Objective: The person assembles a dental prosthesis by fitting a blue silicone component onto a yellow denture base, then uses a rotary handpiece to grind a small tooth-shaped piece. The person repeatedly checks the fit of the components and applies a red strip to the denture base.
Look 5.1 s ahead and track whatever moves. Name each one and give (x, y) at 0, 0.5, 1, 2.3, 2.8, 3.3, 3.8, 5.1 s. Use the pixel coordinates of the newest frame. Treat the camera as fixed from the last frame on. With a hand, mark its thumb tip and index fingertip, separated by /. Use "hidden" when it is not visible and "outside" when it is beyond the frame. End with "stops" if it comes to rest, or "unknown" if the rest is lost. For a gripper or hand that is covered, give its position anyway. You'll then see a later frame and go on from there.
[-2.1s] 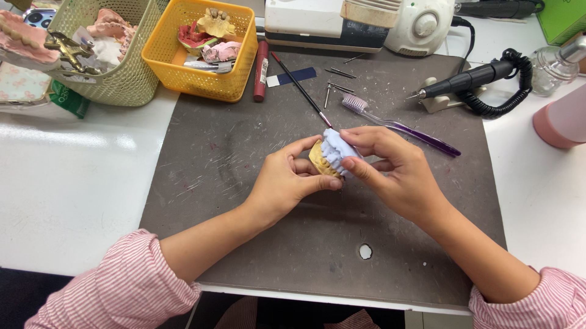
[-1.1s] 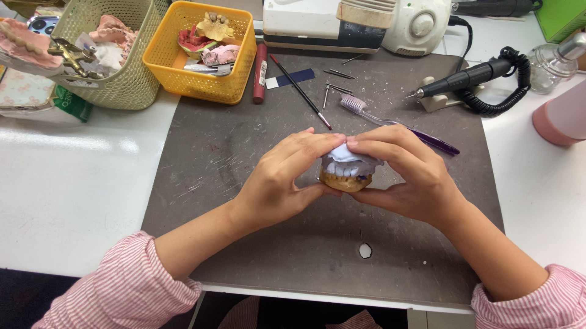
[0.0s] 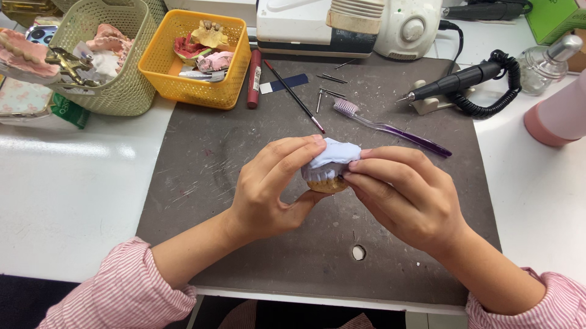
light blue dental model: (331, 158) (329, 163) (302, 117) (325, 154) (325, 154) (326, 159) (291, 121) (277, 122)
yellow dental arch model: (327, 185) (329, 187) (307, 138) (328, 177) (330, 175) (336, 180) (340, 173) (323, 175)
small blue articulating paper scrap: (342, 176) (341, 179) (380, 164) (351, 172) (359, 162) (335, 143) stops
left hand: (325, 192)/(321, 146) (329, 195)/(317, 148) (304, 152)/(285, 102) (326, 200)/(332, 161) (327, 199)/(330, 160) (328, 200)/(336, 172) (320, 184)/(274, 108) (323, 192)/(322, 163)
right hand: (355, 186)/(349, 175) (351, 182)/(350, 170) (383, 164)/(393, 161) (358, 176)/(365, 166) (368, 164)/(372, 153) (352, 188)/(339, 172) (364, 190)/(360, 173) (399, 129)/(394, 119)

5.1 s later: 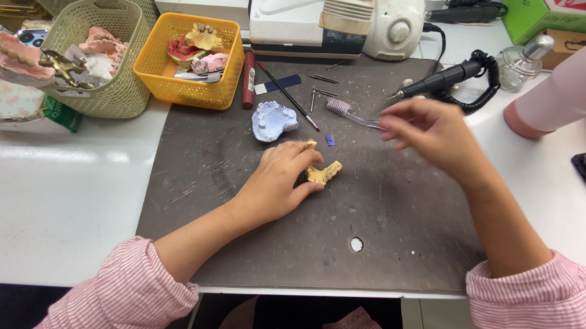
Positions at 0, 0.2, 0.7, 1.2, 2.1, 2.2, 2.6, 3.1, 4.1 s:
yellow dental arch model: (320, 171) (319, 167) (324, 169) (324, 160) (323, 158) (323, 159) (317, 154) stops
black rotary handpiece: (440, 80) (438, 80) (474, 38) (453, 27) (455, 32) (453, 32) (448, 33) (484, 22) (422, 227)
small tooth-shaped crown: hidden hidden hidden hidden hidden hidden hidden (335, 172) (348, 214)
left hand: (319, 189)/(317, 160) (318, 184)/(317, 167) (320, 181)/(317, 168) (328, 175)/(324, 168) (329, 175)/(324, 172) (329, 174)/(324, 172) (337, 194)/(337, 187) (330, 187)/(342, 168) (339, 218)/(350, 209)
right hand: (390, 126)/(385, 116) (436, 74)/(432, 95) (474, 33)/(441, 36) (454, 22)/(419, 31) (454, 23)/(422, 35) (452, 23)/(419, 39) (448, 21)/(412, 37) (476, 7)/(456, 25) (384, 240)/(409, 224)

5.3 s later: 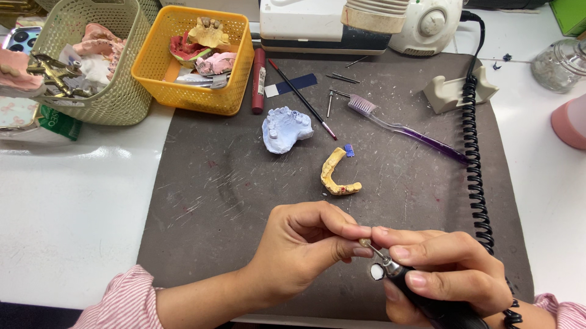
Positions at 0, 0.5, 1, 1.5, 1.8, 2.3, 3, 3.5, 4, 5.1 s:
black rotary handpiece: (440, 303) (439, 304) (444, 308) (445, 308) (447, 307) (456, 305) (470, 291) stops
small tooth-shaped crown: (364, 242) (365, 241) (365, 243) (363, 241) (364, 245) (366, 240) (363, 235) (361, 233) (359, 230) (357, 227)
left hand: (355, 243)/(360, 237) (354, 243)/(359, 237) (354, 244)/(360, 238) (353, 244)/(358, 238) (354, 245)/(360, 239) (356, 241)/(369, 234) (357, 242)/(356, 231) (357, 237)/(355, 227) (353, 234)/(351, 227) (349, 233)/(349, 222)
right hand: (383, 279)/(412, 271) (384, 283)/(413, 275) (388, 284)/(419, 277) (390, 282)/(421, 274) (392, 284)/(423, 273) (401, 283)/(429, 270) (405, 278)/(421, 257) (400, 273)/(418, 253) (397, 274)/(414, 251) (395, 268)/(412, 246)

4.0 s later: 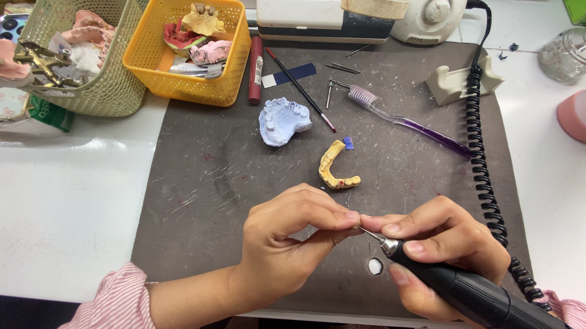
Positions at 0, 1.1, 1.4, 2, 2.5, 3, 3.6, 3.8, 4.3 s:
black rotary handpiece: (463, 288) (465, 285) (464, 285) (497, 237) (506, 107) (499, 61) (477, 67) (488, 69) (488, 69)
small tooth-shaped crown: (356, 226) (354, 222) (353, 220) (339, 186) hidden hidden hidden hidden hidden
left hand: (351, 230)/(348, 223) (346, 228)/(346, 218) (346, 226)/(346, 218) (334, 196)/(336, 183) (267, 105)/(268, 102) (247, 79)/(242, 79) (210, 72)/(205, 70) (208, 69)/(203, 66) (252, 102)/(256, 92)
right hand: (395, 269)/(412, 247) (392, 264)/(410, 242) (386, 263)/(408, 241) (421, 211)/(426, 199) (444, 109)/(457, 120) (480, 33)/(467, 52) (467, 34)/(469, 59) (480, 55)/(470, 76) outside/(315, 324)

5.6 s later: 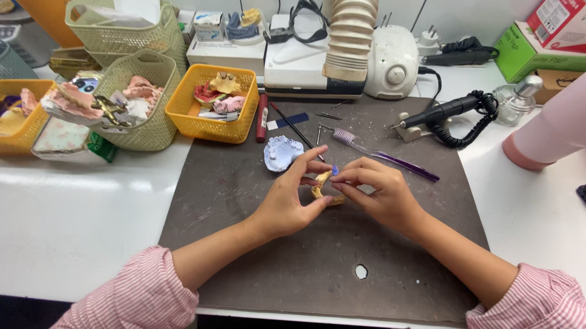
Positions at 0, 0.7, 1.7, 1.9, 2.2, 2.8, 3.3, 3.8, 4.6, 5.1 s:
yellow dental arch model: (322, 188) (328, 195) (323, 182) (321, 181) (328, 182) (326, 172) (323, 174) stops
small blue articulating paper scrap: (335, 170) (335, 170) (335, 170) (335, 170) (335, 170) (335, 170) (337, 170) (338, 169) (364, 163) (498, 136)
left hand: (326, 196)/(323, 150) (331, 209)/(330, 170) (328, 198)/(329, 167) (328, 197)/(328, 168) (326, 195)/(329, 169) (324, 196)/(326, 152) (302, 174)/(280, 123) (299, 174)/(281, 133) (299, 161)/(308, 149) (297, 165)/(310, 150)
right hand: (339, 186)/(335, 176) (333, 185)/(331, 174) (342, 195)/(334, 181) (341, 194)/(334, 180) (343, 197)/(336, 172) (342, 193)/(350, 159) (334, 191)/(336, 170) (345, 170)/(346, 159) (373, 166)/(364, 158) (523, 118)/(519, 110)

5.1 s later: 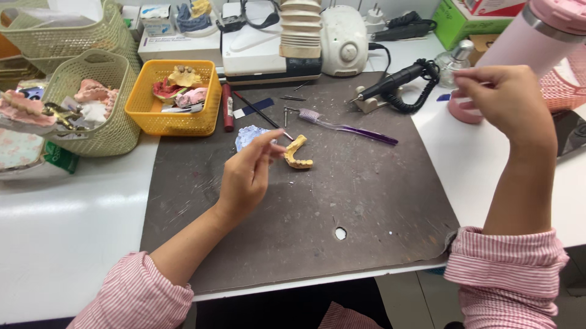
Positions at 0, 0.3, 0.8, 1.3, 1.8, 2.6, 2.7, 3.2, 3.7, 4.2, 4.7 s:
small blue articulating paper scrap: (444, 97) (445, 112) (446, 138) stops
dark blue articulating paper strip: (255, 107) (255, 107) (255, 107) (255, 107) (255, 107) (279, 117) (287, 142) (306, 166) (309, 181) (300, 181) (302, 182)
left hand: (270, 148)/(280, 131) (325, 201)/(333, 193) (199, 166)/(258, 107) (202, 306)/(300, 277) (199, 93)/(223, 95) (277, 134)/(255, 103) (299, 147)/(297, 131) (308, 174)/(302, 167) (306, 187)/(303, 186) (304, 181)/(300, 179) (307, 184)/(303, 178)
right hand: (462, 77)/(457, 72) (460, 94)/(454, 65) (310, 262)/(259, 300) (277, 254)/(249, 258) (260, 98)/(255, 90) (296, 129)/(297, 114) (307, 145)/(305, 131) (327, 160)/(319, 163) (318, 184)/(316, 182) (322, 182)/(316, 179) (324, 183)/(316, 175)

